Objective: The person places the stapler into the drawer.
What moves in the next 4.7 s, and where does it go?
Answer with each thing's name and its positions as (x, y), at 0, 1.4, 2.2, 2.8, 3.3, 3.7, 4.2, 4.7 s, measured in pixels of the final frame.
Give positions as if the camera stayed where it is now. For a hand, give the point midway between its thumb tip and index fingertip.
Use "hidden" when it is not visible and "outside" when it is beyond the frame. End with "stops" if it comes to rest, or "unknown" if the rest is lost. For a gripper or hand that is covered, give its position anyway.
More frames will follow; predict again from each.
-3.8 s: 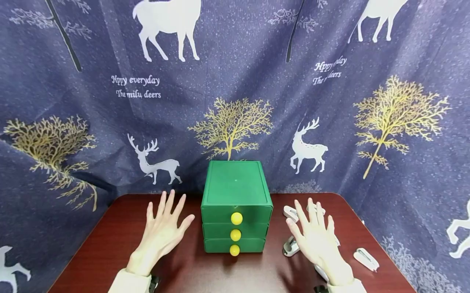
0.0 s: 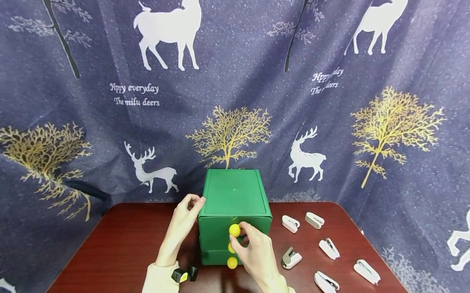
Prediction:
green drawer with yellow knob: (235, 225) (235, 233) (236, 237) (235, 243) (235, 247) stops
right hand: (233, 234) (233, 247) (234, 256) (233, 268) (233, 276) (233, 279) (240, 275) (275, 256)

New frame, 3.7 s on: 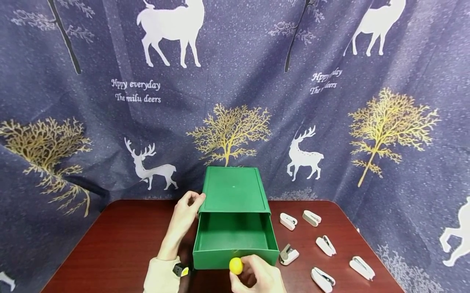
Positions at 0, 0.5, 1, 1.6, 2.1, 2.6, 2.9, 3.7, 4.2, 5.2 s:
small white stapler: (362, 268) (362, 268) (362, 268) (362, 268) (362, 268) (362, 268) (364, 269) (363, 266) (362, 264) (340, 232)
right hand: (233, 273) (240, 269) (275, 250) (327, 253) (350, 256) (359, 264) (362, 267) unknown

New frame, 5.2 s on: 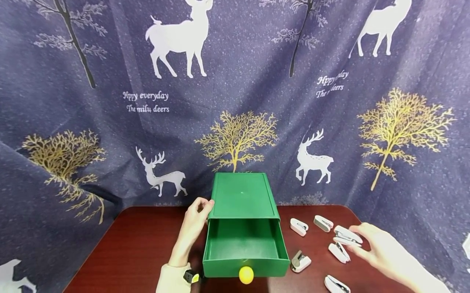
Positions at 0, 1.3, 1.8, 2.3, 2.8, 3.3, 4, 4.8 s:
small white stapler: (348, 237) (257, 227) (234, 232) (222, 236) (223, 238) (226, 243) stops
right hand: (347, 242) (260, 229) (239, 236) (225, 240) (228, 246) (232, 248) (224, 244) (240, 231)

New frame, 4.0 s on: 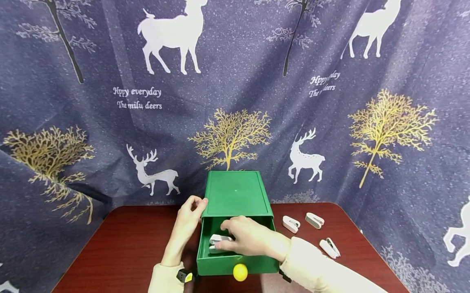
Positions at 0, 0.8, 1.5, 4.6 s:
right hand: (219, 242) (235, 229) (268, 228) (326, 268)

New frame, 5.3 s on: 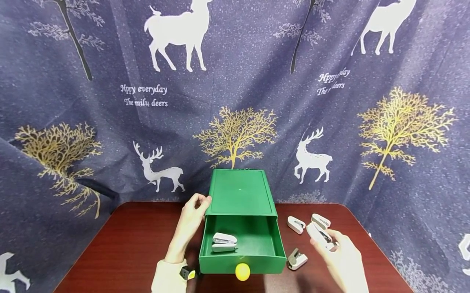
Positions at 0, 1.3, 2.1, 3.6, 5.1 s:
small white stapler: (320, 236) (271, 222) (251, 224) (244, 234) (243, 236)
right hand: (318, 237) (269, 225) (249, 226) (244, 239) (246, 231)

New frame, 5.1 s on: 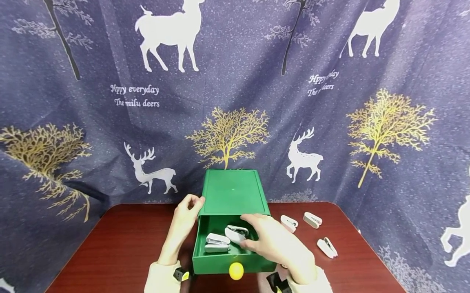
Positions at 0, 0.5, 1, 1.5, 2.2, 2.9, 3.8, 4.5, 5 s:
small white stapler: (328, 248) (328, 248) (328, 248) (328, 248) (328, 248) (327, 248) (328, 248) (330, 244) (328, 261)
right hand: (239, 230) (266, 235) (303, 231) (320, 240) (330, 239) (330, 248) (327, 252) (331, 247) (328, 243)

